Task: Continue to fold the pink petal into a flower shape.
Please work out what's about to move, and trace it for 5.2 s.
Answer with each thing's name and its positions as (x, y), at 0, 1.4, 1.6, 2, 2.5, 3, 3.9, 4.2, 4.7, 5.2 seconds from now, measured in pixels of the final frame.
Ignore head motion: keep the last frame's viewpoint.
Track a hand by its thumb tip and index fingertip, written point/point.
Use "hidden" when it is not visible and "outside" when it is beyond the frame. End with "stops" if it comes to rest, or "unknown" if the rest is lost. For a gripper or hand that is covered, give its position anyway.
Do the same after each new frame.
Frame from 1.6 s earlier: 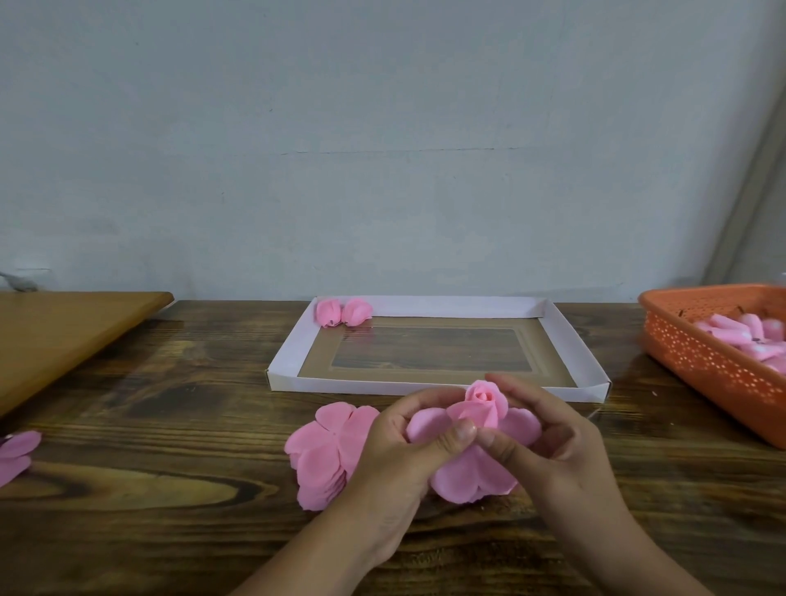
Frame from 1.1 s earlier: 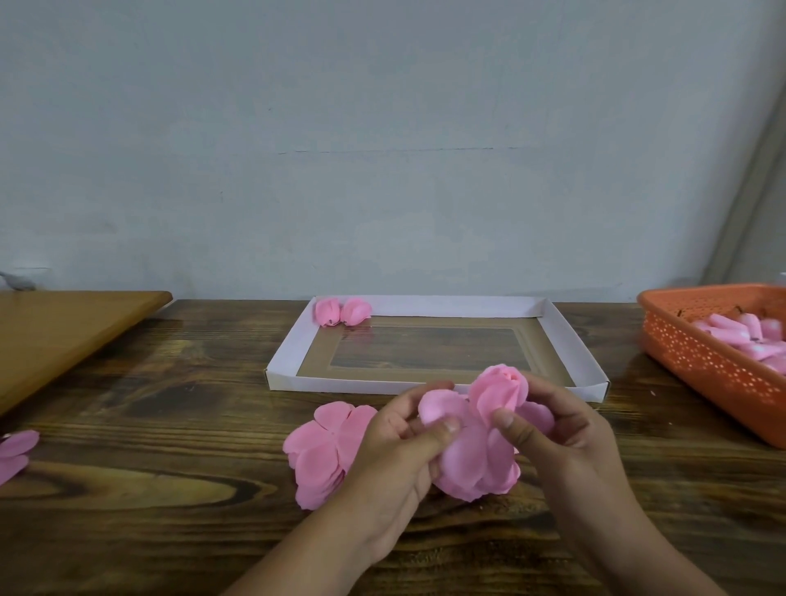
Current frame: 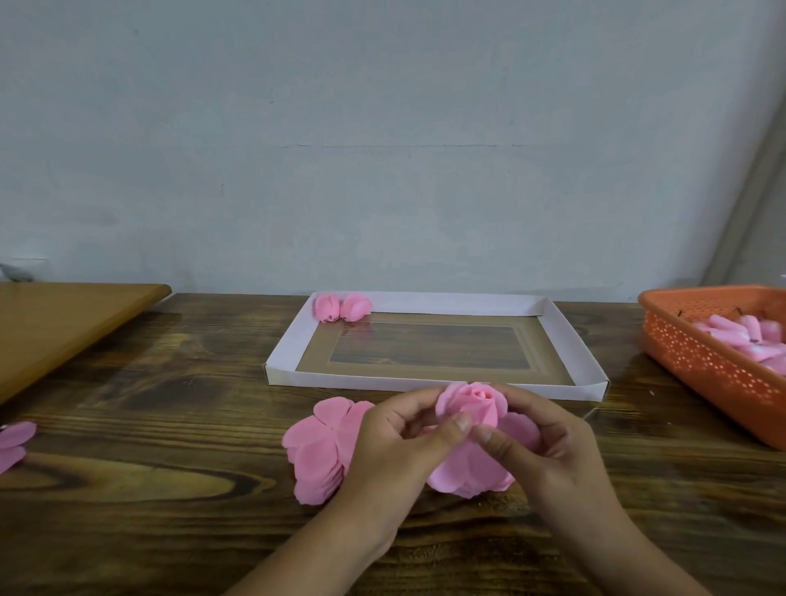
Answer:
pink petal rose: (474, 414) (474, 415) (473, 415) (479, 414) (484, 408) (476, 415) (474, 415) (477, 420) (506, 400) (486, 407)
left hand: (472, 410)/(477, 388) (440, 405)/(443, 399) (434, 390)/(447, 395) (432, 407)/(469, 397) (459, 408)/(466, 388) (436, 394)/(457, 383) (464, 413)/(467, 385) (461, 415)/(467, 387) (464, 427)/(471, 399) (446, 412)/(455, 417)
right hand: (478, 434)/(467, 394) (479, 441)/(477, 380) (474, 435)/(466, 389) (481, 430)/(470, 390) (486, 422)/(473, 382) (477, 430)/(466, 392) (471, 433)/(456, 399) (471, 431)/(455, 400) (504, 410)/(483, 385) (488, 418)/(469, 394)

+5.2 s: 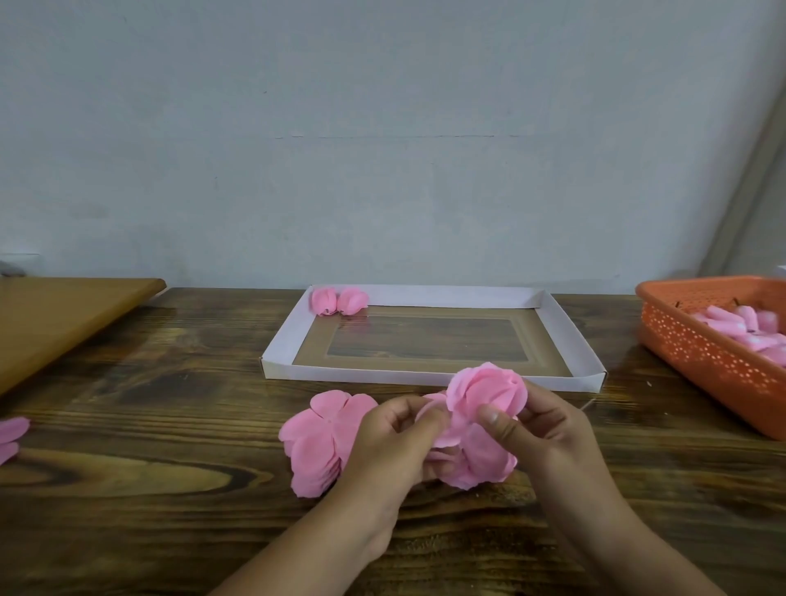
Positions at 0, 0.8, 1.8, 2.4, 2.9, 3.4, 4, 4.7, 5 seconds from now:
pink petal rose: (484, 398) (478, 403) (483, 403) (480, 408) (474, 416) (471, 416) (467, 418) (465, 420) (479, 406)
left hand: (443, 403)/(453, 409) (449, 407)/(458, 404) (469, 422)/(456, 388) (465, 418)/(461, 395) (463, 409)/(465, 397) (450, 404)/(452, 400) (448, 394)/(450, 391) (448, 409)/(446, 397) (451, 406)/(467, 397)
right hand: (485, 408)/(466, 385) (476, 416)/(457, 394) (470, 412)/(453, 382) (465, 420)/(444, 405) (458, 429)/(435, 423) (457, 429)/(434, 412) (455, 427)/(434, 410) (452, 435)/(431, 421) (470, 415)/(449, 399)

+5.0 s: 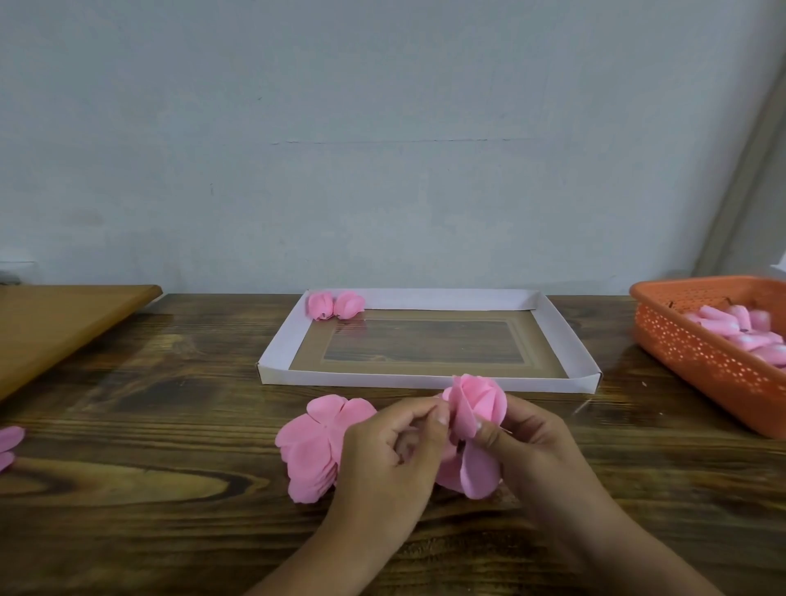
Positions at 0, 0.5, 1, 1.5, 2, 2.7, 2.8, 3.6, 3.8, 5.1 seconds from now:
left hand: (446, 410)/(462, 400) (457, 440)/(459, 390) (459, 436)/(458, 391) (442, 445)/(474, 420) (477, 467)/(486, 431) (465, 428)/(472, 424) (465, 427)/(471, 431) (466, 425)/(467, 423) (465, 436)/(477, 429) (458, 423)/(462, 428)
right hand: (465, 418)/(444, 402) (464, 412)/(442, 400) (479, 403)/(438, 400) (480, 407)/(445, 397) (483, 411)/(445, 399) (474, 413)/(439, 397) (473, 413)/(437, 400) (463, 410)/(437, 403) (474, 411)/(437, 410) (462, 417)/(431, 407)

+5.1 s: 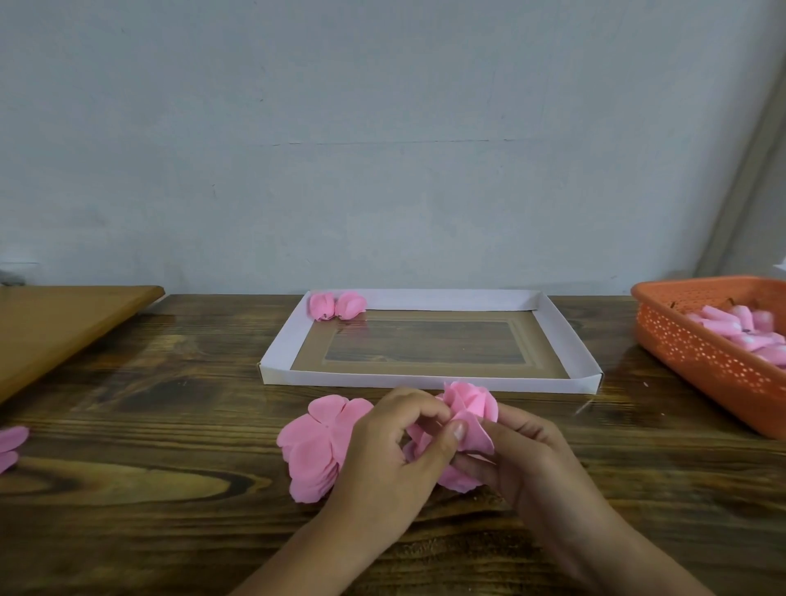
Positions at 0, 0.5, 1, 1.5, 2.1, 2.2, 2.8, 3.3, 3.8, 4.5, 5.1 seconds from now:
pink petal rose: (469, 414) (468, 415) (462, 413) (461, 412) (457, 419) (456, 420) (444, 418) (444, 417) (447, 419) stops
left hand: (459, 423)/(463, 428) (457, 420)/(460, 422) (456, 412)/(451, 414) (464, 424)/(447, 390) (468, 428)/(465, 388) (467, 432)/(464, 398) (452, 415)/(459, 398) (444, 405)/(454, 393) (455, 412)/(459, 396) (443, 410)/(448, 404) (445, 411)/(451, 409)
right hand: (463, 417)/(432, 407) (451, 424)/(431, 412) (467, 408)/(430, 414) (451, 428)/(432, 414) (446, 443)/(438, 410) (448, 446)/(448, 415) (465, 425)/(454, 413) (457, 431)/(457, 425) (459, 431)/(460, 427) (463, 430)/(464, 428) (475, 428)/(463, 415)

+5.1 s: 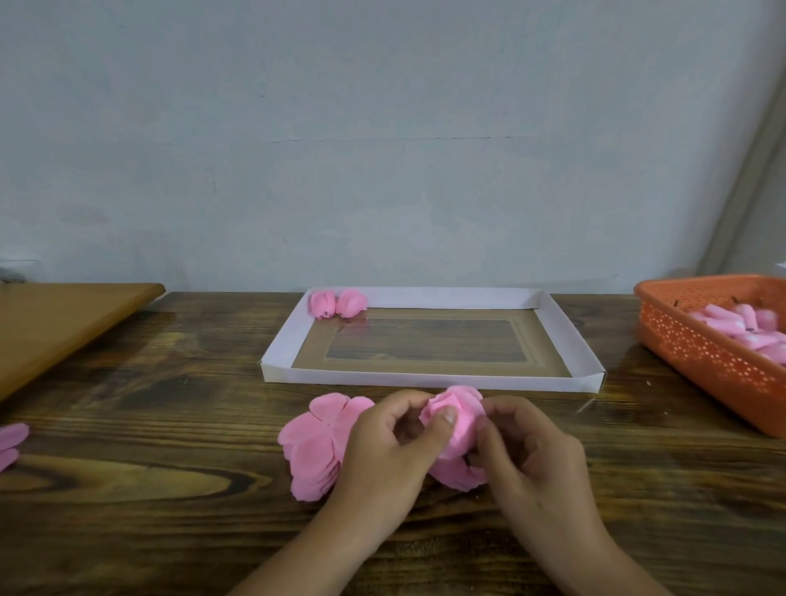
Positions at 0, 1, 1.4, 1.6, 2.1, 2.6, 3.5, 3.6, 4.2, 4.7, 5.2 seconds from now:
pink petal rose: (452, 421) (442, 415) (455, 414) (460, 397) (414, 427) (415, 427) (413, 433) (413, 436) (415, 443) (408, 447) (411, 457)
left hand: (448, 409)/(453, 408) (436, 399)/(451, 399) (454, 400)/(455, 400) (485, 417)/(471, 391) (485, 420)/(485, 418) (459, 398)/(473, 409) (435, 379)/(458, 422) (440, 377)/(458, 422) (416, 377)/(415, 433) (403, 361)/(398, 434) (412, 374)/(400, 442)
right hand: (478, 426)/(466, 414) (447, 455)/(450, 418) (454, 444)/(458, 410) (464, 425)/(467, 403) (447, 480)/(411, 424) (412, 478)/(420, 410) (426, 463)/(427, 507) (427, 466)/(442, 524) (425, 491)/(429, 516) (421, 472)/(427, 511) (415, 484)/(438, 537)

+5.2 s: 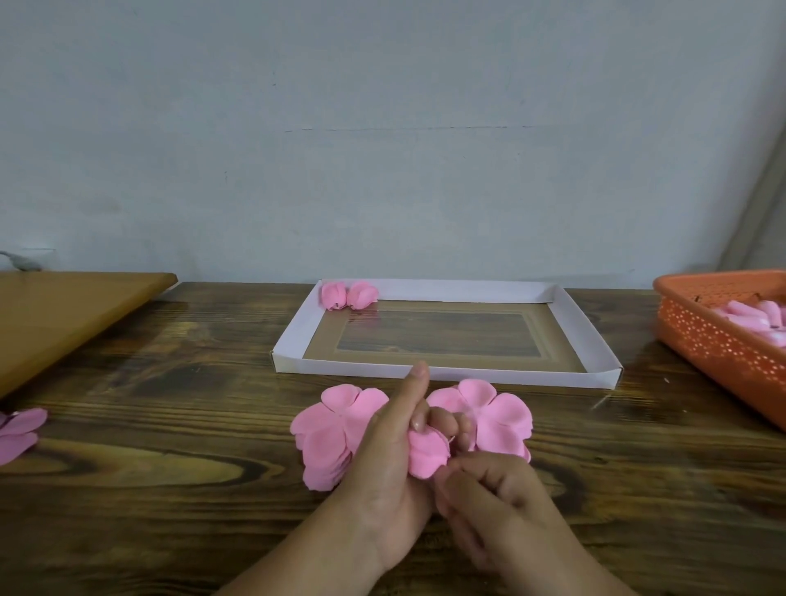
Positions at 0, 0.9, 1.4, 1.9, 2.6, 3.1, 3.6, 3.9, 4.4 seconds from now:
pink petal rose: (426, 450) (419, 464) (418, 463) (420, 460) (414, 463) (419, 473) (425, 472) (442, 423) (489, 384)
left hand: (428, 365)/(415, 435) (422, 358)/(412, 426) (408, 362)/(410, 418) (420, 368)/(410, 423) (399, 357)/(405, 415) (384, 353)/(443, 390) (405, 368)/(454, 399) (385, 345)/(439, 346) (491, 419)/(479, 399)
right hand: (430, 477)/(454, 531) (418, 484)/(447, 533) (425, 498)/(397, 505) (430, 477)/(437, 523) (411, 476)/(409, 493) (414, 472)/(397, 463) (416, 492)/(405, 488) (445, 456)/(423, 440) (487, 410)/(481, 382)

